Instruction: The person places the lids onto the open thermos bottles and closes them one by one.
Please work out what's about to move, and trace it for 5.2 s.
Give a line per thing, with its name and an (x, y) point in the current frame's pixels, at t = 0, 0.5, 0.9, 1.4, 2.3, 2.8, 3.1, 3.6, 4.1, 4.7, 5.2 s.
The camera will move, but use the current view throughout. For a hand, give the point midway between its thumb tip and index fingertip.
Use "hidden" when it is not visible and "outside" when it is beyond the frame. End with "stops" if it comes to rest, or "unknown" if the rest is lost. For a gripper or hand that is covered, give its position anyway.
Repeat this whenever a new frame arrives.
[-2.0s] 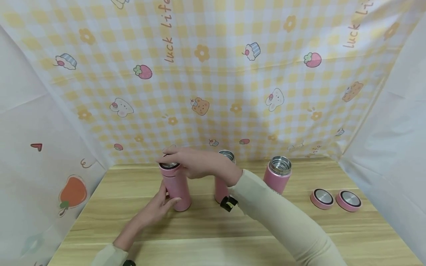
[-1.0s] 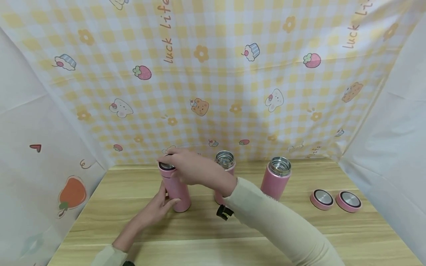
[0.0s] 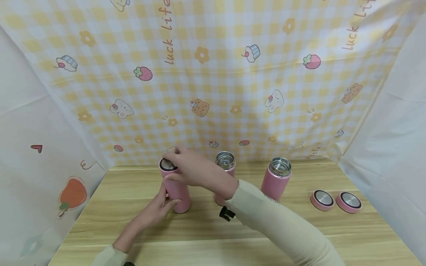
left hand: (172, 186) (173, 187) (173, 187) (173, 187) (172, 190) (154, 211) (162, 242) (201, 216) (207, 196) (217, 183) (222, 179)
right hand: (161, 171) (160, 171) (160, 172) (158, 170) (158, 172) (193, 155) (224, 149) (269, 154) (311, 174) (315, 200) (316, 205)

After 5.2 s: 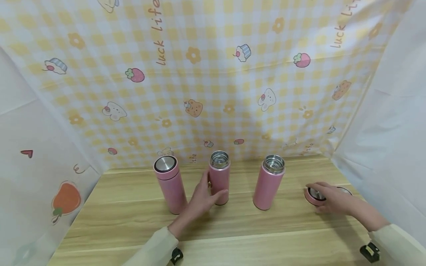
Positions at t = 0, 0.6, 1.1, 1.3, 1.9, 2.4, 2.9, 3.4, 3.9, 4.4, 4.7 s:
pink thermos lid with steel top: (315, 196) (314, 195) (313, 197) (311, 199) (301, 212) (292, 220) (279, 226) (263, 226) (248, 210) (237, 187) (233, 177)
right hand: (310, 201) (307, 196) (307, 199) (305, 200) (294, 214) (287, 223) (276, 230) (259, 231) (243, 214) (230, 189) (226, 179)

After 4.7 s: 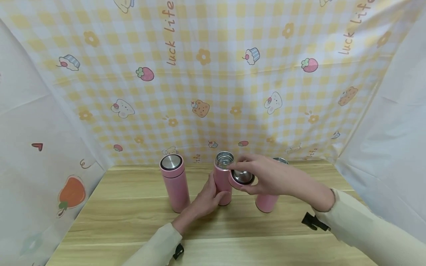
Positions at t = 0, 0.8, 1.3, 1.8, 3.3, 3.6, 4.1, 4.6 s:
pink thermos lid with steel top: (242, 177) (233, 156) (228, 154) (226, 154) (224, 157) stops
right hand: (231, 180) (223, 157) (218, 156) (216, 157) (215, 162) stops

